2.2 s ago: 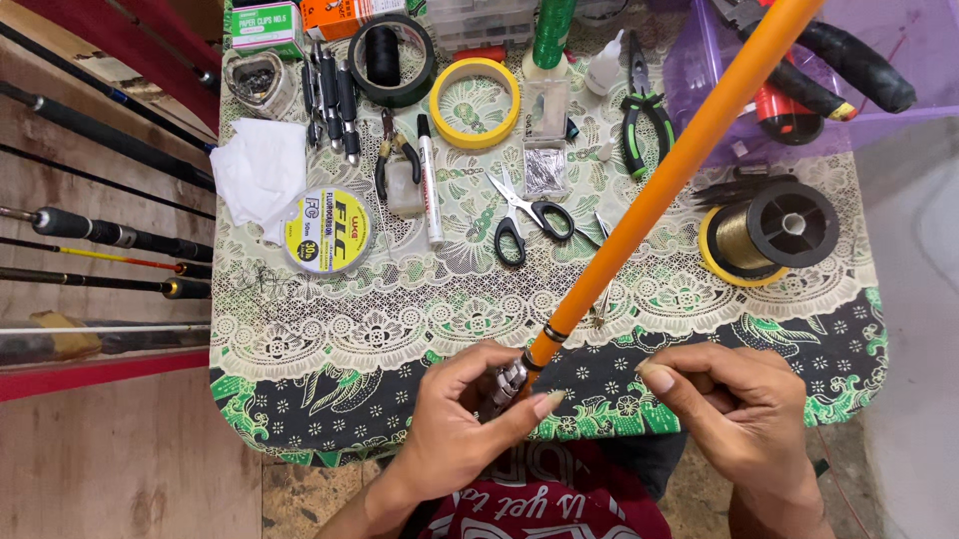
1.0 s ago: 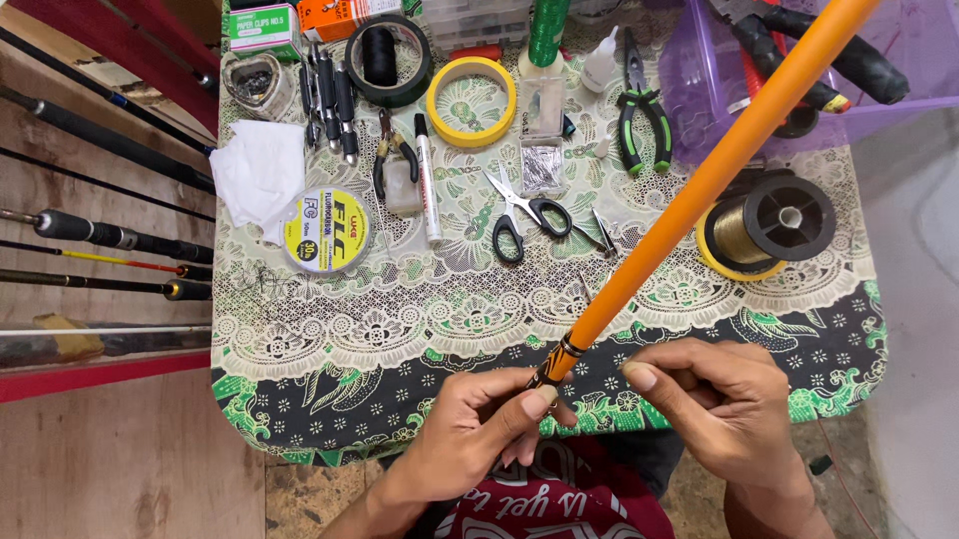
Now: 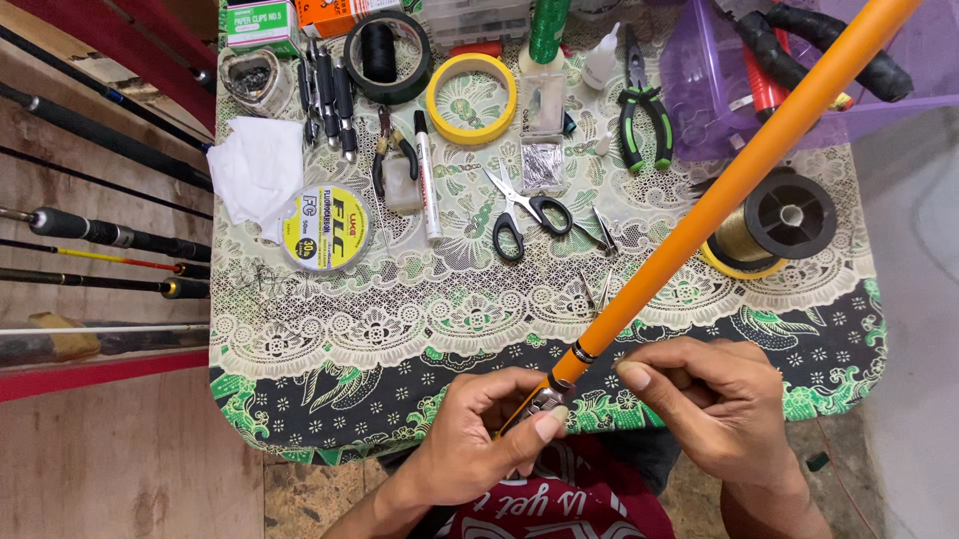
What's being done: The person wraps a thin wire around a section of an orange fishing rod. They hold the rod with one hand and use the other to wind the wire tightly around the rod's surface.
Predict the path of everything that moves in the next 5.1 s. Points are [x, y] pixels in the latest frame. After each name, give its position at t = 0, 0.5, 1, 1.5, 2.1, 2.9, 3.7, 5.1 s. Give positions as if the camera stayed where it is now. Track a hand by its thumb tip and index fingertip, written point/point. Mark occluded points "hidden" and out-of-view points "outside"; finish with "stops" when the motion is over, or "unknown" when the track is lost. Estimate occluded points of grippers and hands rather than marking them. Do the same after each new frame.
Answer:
orange fishing rod: [710, 211] [689, 204] [700, 207] [687, 207] [685, 212] [695, 204] [664, 200] [697, 206]
left hand: [560, 420]/[564, 406] [563, 421]/[542, 381] [554, 420]/[545, 386] [546, 418]/[540, 380] [531, 414]/[543, 381] [547, 398]/[568, 382] [553, 386]/[517, 347] [550, 414]/[547, 385]

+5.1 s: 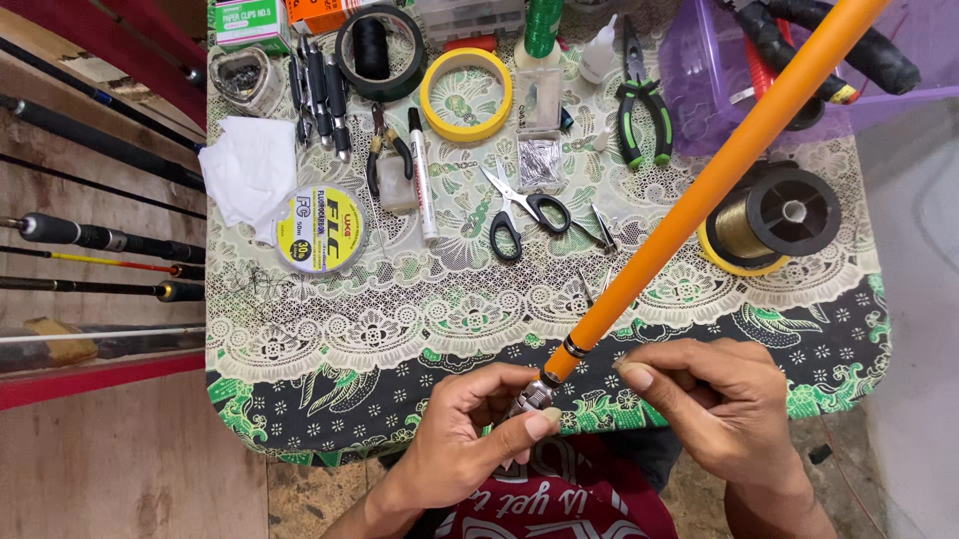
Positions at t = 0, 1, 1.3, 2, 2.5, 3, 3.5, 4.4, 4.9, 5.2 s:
orange fishing rod: [695, 205] [734, 231] [704, 222] [690, 211] [679, 208] [684, 208] [676, 212] [691, 214] stops
thin wire: [605, 361] [615, 373] [576, 372] [597, 369] [610, 370] [622, 368] [621, 369] [613, 371] stops
left hand: [547, 420]/[544, 389] [581, 433]/[549, 385] [576, 414]/[541, 374] [536, 430]/[544, 393] [552, 426]/[523, 383] [542, 416]/[541, 358] [534, 402]/[562, 418] [541, 427]/[556, 411] [539, 429]/[556, 412] [557, 449]/[539, 394]
right hand: [626, 370]/[627, 372] [651, 364]/[634, 376] [589, 399]/[582, 385] [626, 385]/[619, 372] [633, 382]/[634, 373] [646, 377]/[648, 372] [643, 376]/[647, 375] [636, 382]/[634, 378] stops

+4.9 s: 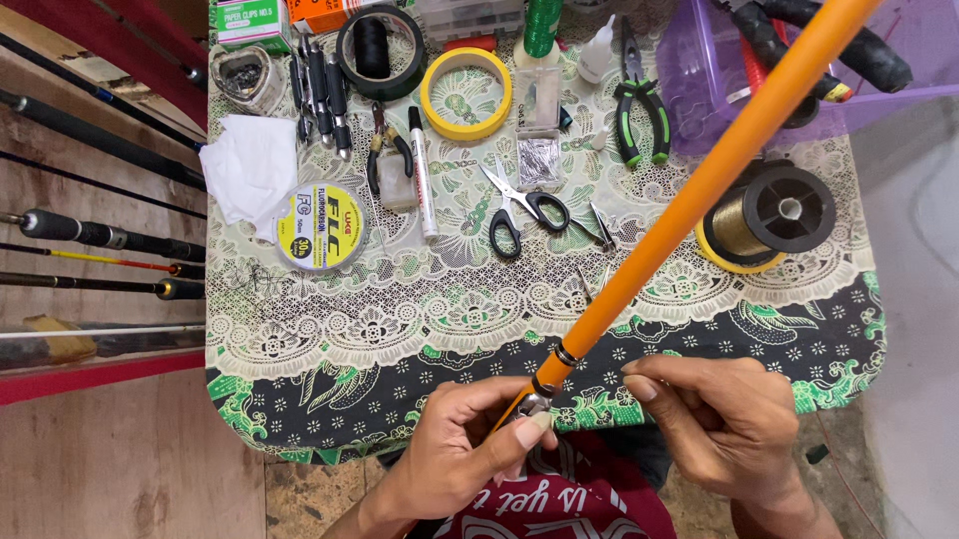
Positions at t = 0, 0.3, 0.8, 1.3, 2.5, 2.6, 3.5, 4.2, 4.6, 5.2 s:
orange fishing rod: [683, 211] [688, 212] [687, 218] [685, 218] [660, 210] [677, 208] [653, 235] [654, 236] [666, 240] [673, 242]
thin wire: [610, 367] [609, 365] [605, 367] [603, 367] [602, 364] [602, 366] [596, 377] [597, 383] [590, 398] [602, 393]
left hand: [539, 421]/[557, 405] [558, 442]/[539, 388] [534, 424]/[549, 389] [532, 423]/[544, 386] [554, 412]/[523, 375] [550, 410]/[552, 384] [534, 367]/[559, 417] [559, 362]/[562, 427] [573, 405]/[566, 397] [587, 419]/[556, 372]
right hand: [633, 380]/[632, 373] [629, 377]/[630, 370] [626, 378]/[628, 371] [624, 378]/[622, 370] [624, 370]/[623, 368] [623, 372]/[624, 369] [616, 387]/[617, 382] [614, 398]/[617, 384] [606, 419]/[605, 417] [620, 412]/[625, 407]

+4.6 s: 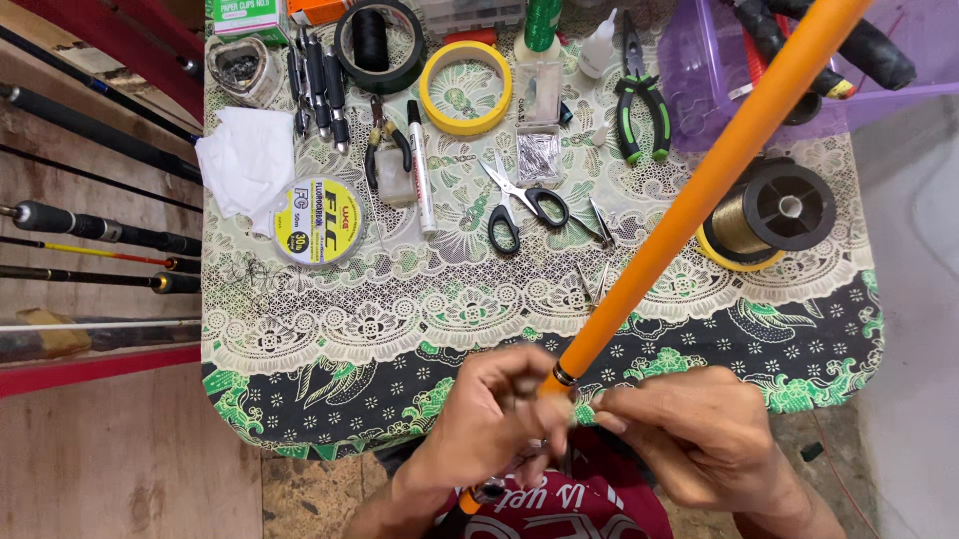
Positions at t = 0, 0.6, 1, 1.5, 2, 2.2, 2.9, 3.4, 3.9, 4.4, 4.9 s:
orange fishing rod: [667, 237] [674, 239] [658, 234] [650, 237] [664, 235] [668, 234] [639, 236] [644, 233] [631, 233] [650, 233] [657, 235]
thin wire: [589, 395] [601, 391] [600, 384] [595, 384] [602, 380] [602, 379] [616, 379] [626, 372] stops
left hand: [571, 402]/[565, 394] [585, 416]/[555, 369] [592, 421]/[557, 374] [581, 407]/[545, 379] [575, 411]/[552, 385] [580, 416]/[559, 385] [573, 402]/[535, 376] [573, 405]/[558, 373] [571, 400]/[523, 372] [560, 392]/[582, 390] [558, 401]/[557, 402]
right hand: [605, 417]/[603, 414] [619, 409]/[624, 404] [627, 405]/[621, 394] [619, 406]/[618, 391] [624, 394]/[627, 381] [622, 397]/[628, 384] [637, 396]/[643, 387] [645, 385]/[652, 370] [650, 389]/[662, 378] [645, 380]/[660, 366] [640, 384]/[652, 366]

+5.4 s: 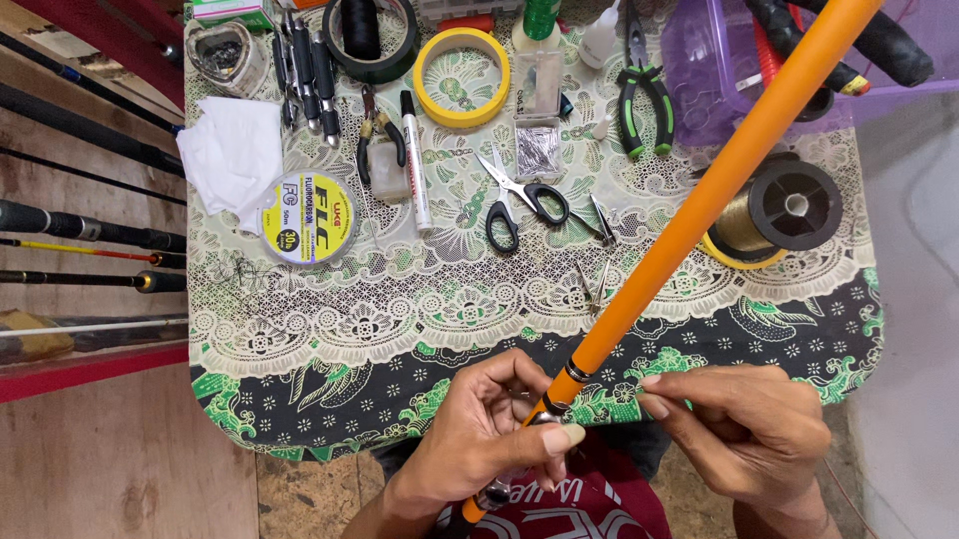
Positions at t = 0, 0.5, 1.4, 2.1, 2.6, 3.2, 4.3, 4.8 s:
orange fishing rod: [677, 243] [677, 243] [684, 244] [675, 244] [654, 245] [661, 244] [680, 248] [661, 248]
thin wire: [628, 383] [629, 385] [627, 391] [632, 387] [642, 393] [633, 389] [620, 384] [607, 379]
left hand: [573, 436]/[548, 402] [568, 439]/[557, 400] [556, 421]/[561, 415] [554, 426]/[541, 410] [567, 431]/[543, 398] [567, 464]/[545, 402] [548, 431]/[566, 385] [563, 418]/[566, 395]
right hand: [644, 394]/[654, 377] [646, 399]/[660, 378] [659, 410]/[652, 394] [652, 399]/[663, 384] [657, 408]/[672, 396] [652, 404]/[663, 389] [635, 399]/[648, 376] [620, 397]/[629, 377]

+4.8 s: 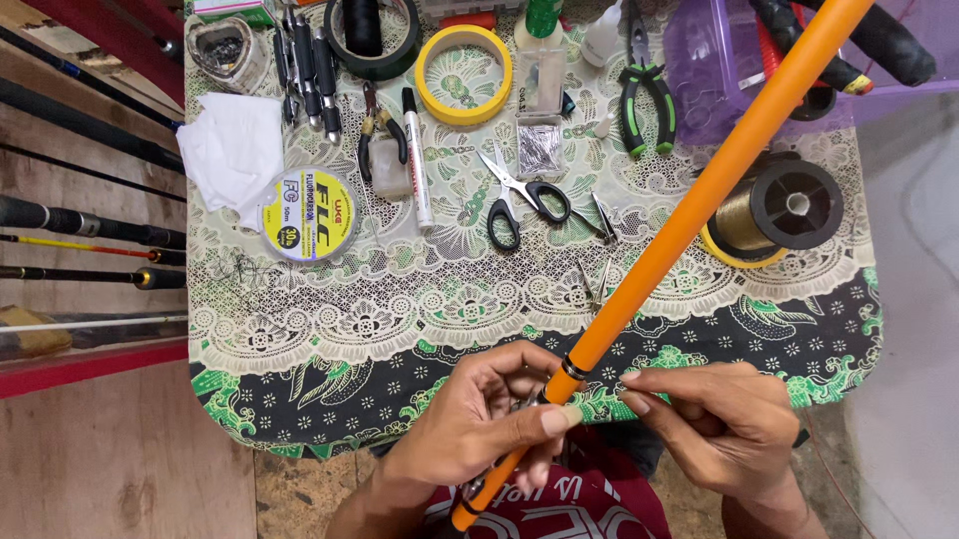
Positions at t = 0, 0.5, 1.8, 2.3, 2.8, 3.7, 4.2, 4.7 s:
orange fishing rod: [665, 246] [659, 242] [642, 269] [647, 248] [534, 221] [332, 270] [358, 268] [354, 261]
left hand: [566, 415]/[568, 392] [582, 395]/[549, 412] [544, 398]/[501, 438] [515, 400]/[494, 430] [436, 386]/[428, 404] [337, 336]/[334, 380] [348, 376]/[355, 404] [346, 382]/[356, 404]
right hand: [623, 395]/[632, 375] [607, 390]/[613, 371] [683, 494]/[676, 426] [669, 416]/[671, 374] [586, 364]/[578, 313] [701, 328]/[698, 338] [515, 292]/[516, 266] outside/[420, 510]

